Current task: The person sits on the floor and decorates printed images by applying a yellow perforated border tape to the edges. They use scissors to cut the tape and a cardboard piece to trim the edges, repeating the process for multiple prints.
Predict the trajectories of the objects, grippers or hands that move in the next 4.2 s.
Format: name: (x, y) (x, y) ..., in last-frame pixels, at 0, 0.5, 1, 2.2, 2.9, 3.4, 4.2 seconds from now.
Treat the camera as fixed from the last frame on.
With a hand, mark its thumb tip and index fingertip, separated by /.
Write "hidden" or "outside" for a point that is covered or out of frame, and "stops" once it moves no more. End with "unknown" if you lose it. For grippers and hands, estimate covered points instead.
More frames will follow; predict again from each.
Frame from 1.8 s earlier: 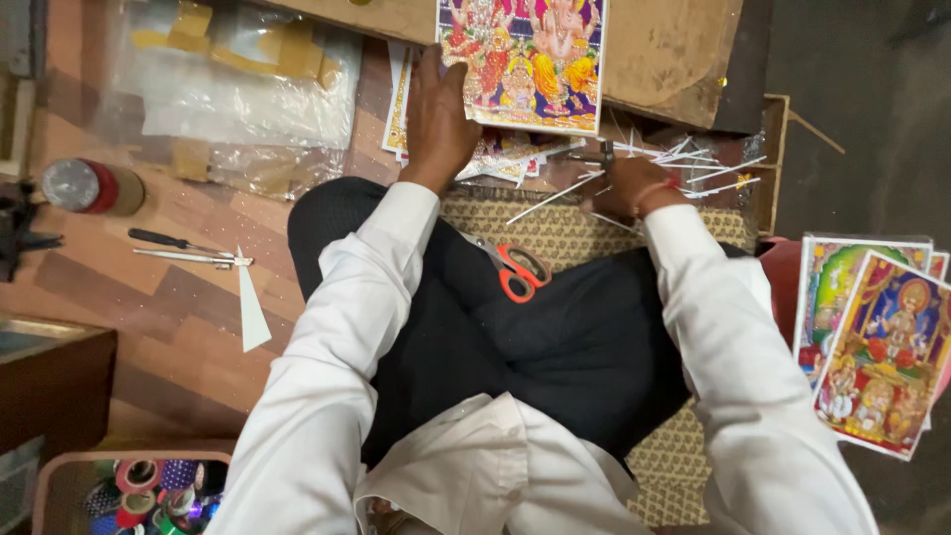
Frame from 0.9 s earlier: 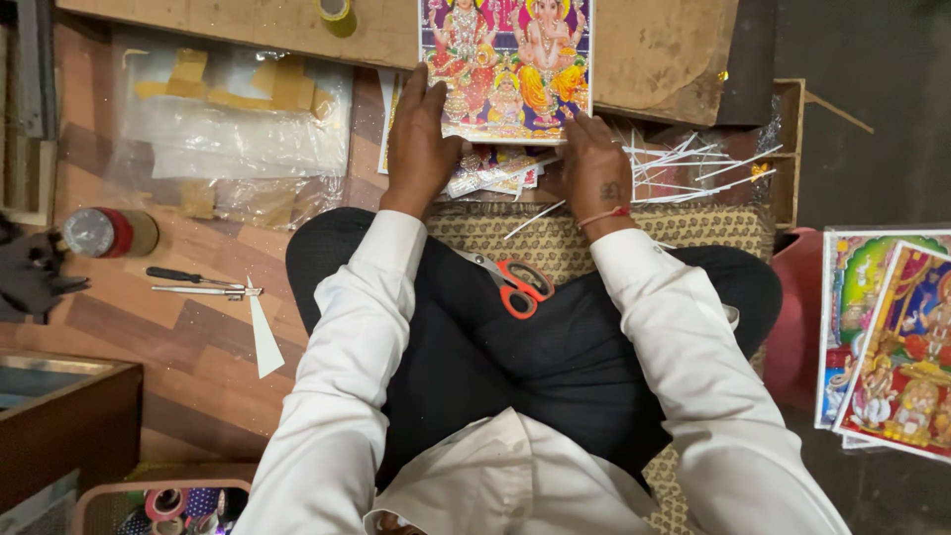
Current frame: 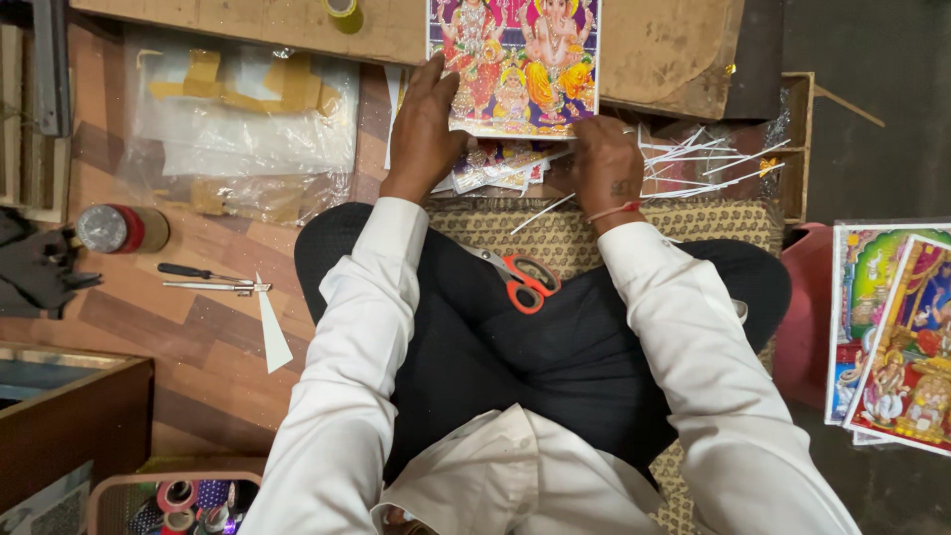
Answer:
Lakshmi-Ganesha print on backing board: (513, 45) (512, 43) (513, 44) (513, 19) stops
left hand: (462, 135)/(455, 74) (466, 141)/(455, 76) (461, 138)/(435, 105) (217, 204)/(191, 190) (228, 114)/(209, 68) (254, 54)/(243, 35) (248, 53)/(239, 31)
right hand: (583, 140)/(575, 129) (577, 142)/(581, 124) (572, 145)/(592, 115) (571, 165)/(586, 132) (502, 205)/(516, 177) (491, 197)/(503, 182) (496, 188)/(500, 176)

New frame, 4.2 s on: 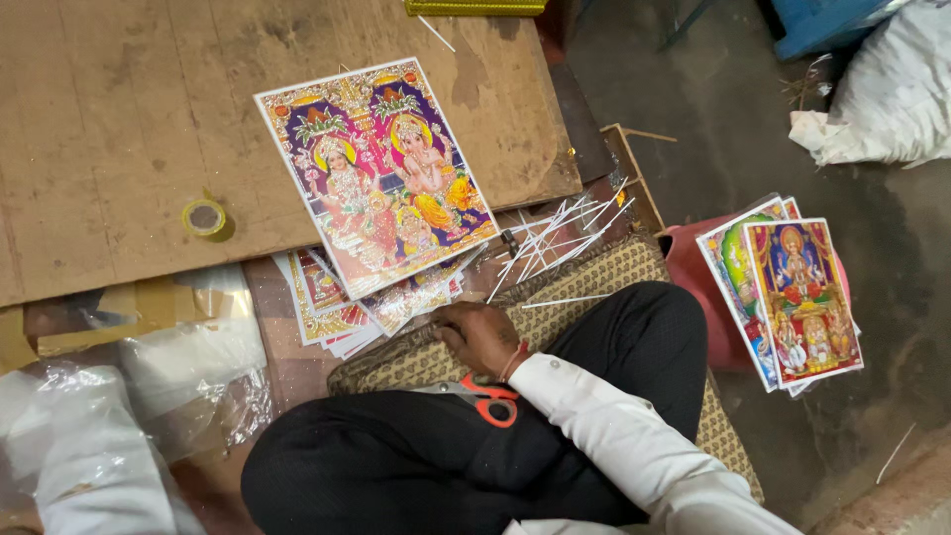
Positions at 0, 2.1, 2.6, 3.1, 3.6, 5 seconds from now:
Lakshmi-Ganesha print on backing board: (380, 175) (380, 175) (399, 197) (403, 205) (404, 212) (397, 192)
clear plastic cover sheet: (104, 394) (418, 210) (403, 207) (406, 213) (408, 219) (402, 197)
left hand: (97, 294)/(77, 275) (312, 234)/(258, 207) (382, 303)/(342, 255) (370, 296)/(349, 254) (375, 296)/(351, 257) (379, 298)/(350, 258)
right hand: (436, 331)/(433, 317) (500, 196)/(486, 189) (478, 205)/(479, 183) (479, 209)/(482, 189) (487, 252)/(485, 214) (486, 249)/(487, 213)

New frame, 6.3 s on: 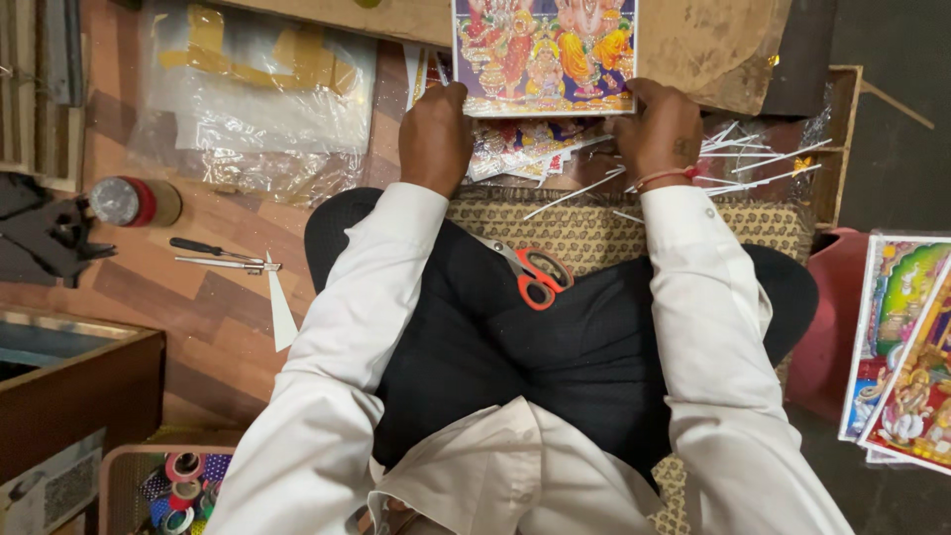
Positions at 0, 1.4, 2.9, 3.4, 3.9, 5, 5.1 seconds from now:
Lakshmi-Ganesha print on backing board: (544, 30) (547, 52) stops
roll of yellow dotted tape: hidden hidden (431, 146) (438, 126) stops
left hand: (463, 115)/(460, 105) (414, 7)/(397, 4) (479, 162)/(451, 153) (464, 128)/(443, 117) (465, 117)/(451, 113) stops
right hand: (613, 121)/(631, 83) (641, 123)/(663, 91) (626, 134)/(632, 139) (626, 128)/(629, 138) (634, 116)/(632, 127) (633, 113)/(631, 124) (633, 113)/(640, 118)

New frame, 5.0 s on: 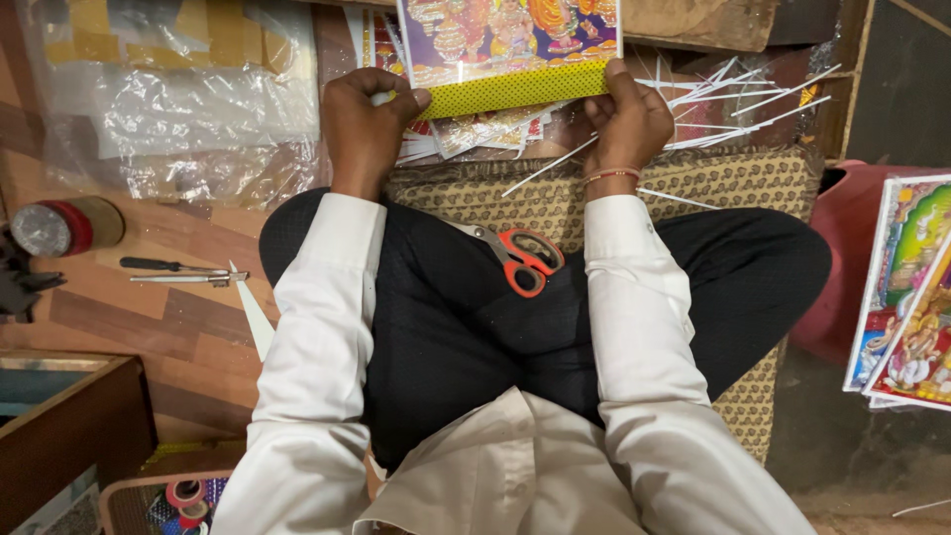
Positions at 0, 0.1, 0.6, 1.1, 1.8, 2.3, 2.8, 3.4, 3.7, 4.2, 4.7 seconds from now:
Lakshmi-Ganesha print on backing board: (511, 18) (511, 18) (511, 18) (511, 18) (502, 33) (493, 25) (490, 17) (493, 19) (496, 16) (501, 6) (502, 3)
roll of yellow dotted tape: (391, 103) (390, 103) (383, 102) (383, 102) (386, 117) (386, 123) (385, 124) (388, 129) stops
left hand: (423, 96)/(406, 94) (423, 97)/(405, 92) (419, 93)/(400, 87) (419, 92)/(402, 87) (420, 89)/(411, 83) (422, 90)/(421, 87) (422, 91)/(413, 91) (428, 89)/(411, 93) (427, 90)/(413, 90) (436, 87)/(424, 89) (431, 93)/(427, 91)
right hand: (618, 66)/(616, 81) (618, 67)/(627, 72) (616, 64)/(624, 54) (617, 63)/(624, 53) (621, 65)/(628, 48) (594, 73)/(618, 26) (539, 130)/(579, 49) (596, 62)/(600, 14) (614, 53)/(595, 24) (524, 257)/(516, 225) (487, 302)/(488, 269)

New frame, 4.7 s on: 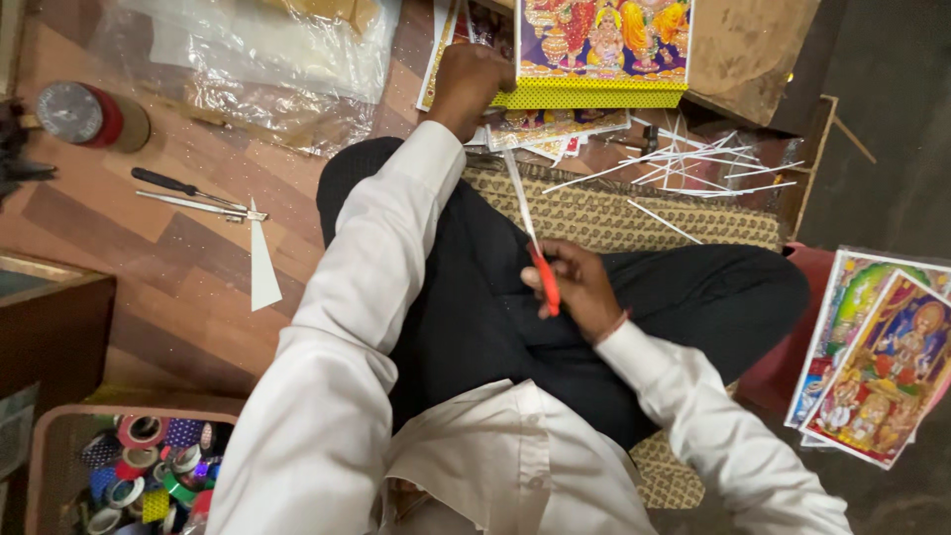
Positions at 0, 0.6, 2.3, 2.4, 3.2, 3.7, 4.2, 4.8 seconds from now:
Lakshmi-Ganesha print on backing board: (603, 21) (607, 29) (615, 20) (616, 19) (612, 16) outside (754, 4) (890, 169)
roll of yellow dotted tape: (495, 97) (498, 96) hidden hidden outside stops
orange-handled scissors: (538, 260) (518, 189) (555, 228) stops
right hand: (529, 274)/(528, 249) (526, 194)/(500, 188) (653, 87)/(684, 43) (643, 88)/(677, 39) (651, 95)/(675, 50) (694, 63)/(706, 47) (930, 69)/outside outside

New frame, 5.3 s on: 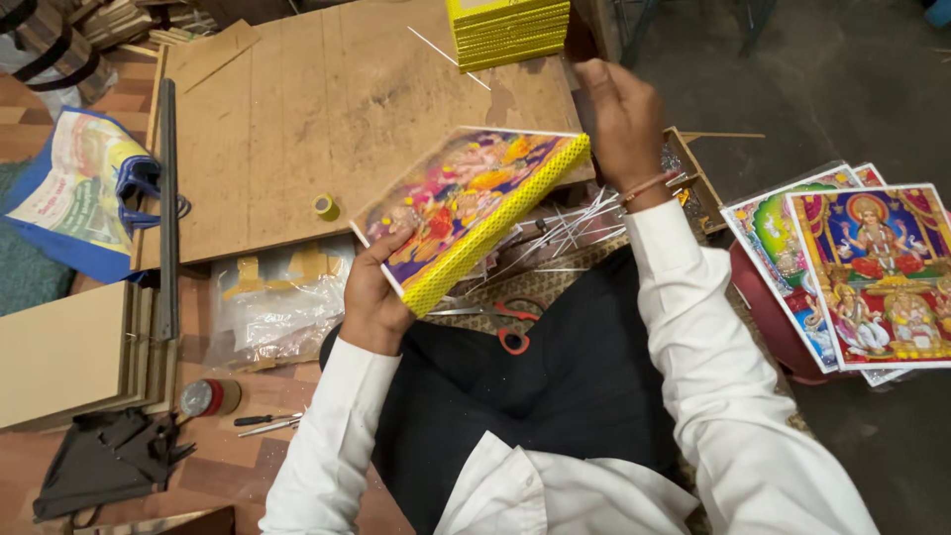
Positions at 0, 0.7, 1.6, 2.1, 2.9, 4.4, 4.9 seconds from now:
Lakshmi-Ganesha print on backing board: (464, 205) (499, 183) (511, 231) (436, 210) (401, 205) (424, 201) (426, 202)
left hand: (408, 230)/(427, 210) (427, 241)/(443, 217) (438, 273)/(454, 275) (416, 258)/(417, 230) (425, 278)/(412, 247) (410, 230)/(422, 241) (418, 233)/(425, 242)
right hand: (596, 62)/(581, 66) (373, 298)/(391, 218) (691, 54)/(583, 86) (597, 140)/(557, 123) (483, 293)/(474, 267) (465, 210)/(468, 223) (470, 215)/(471, 223)

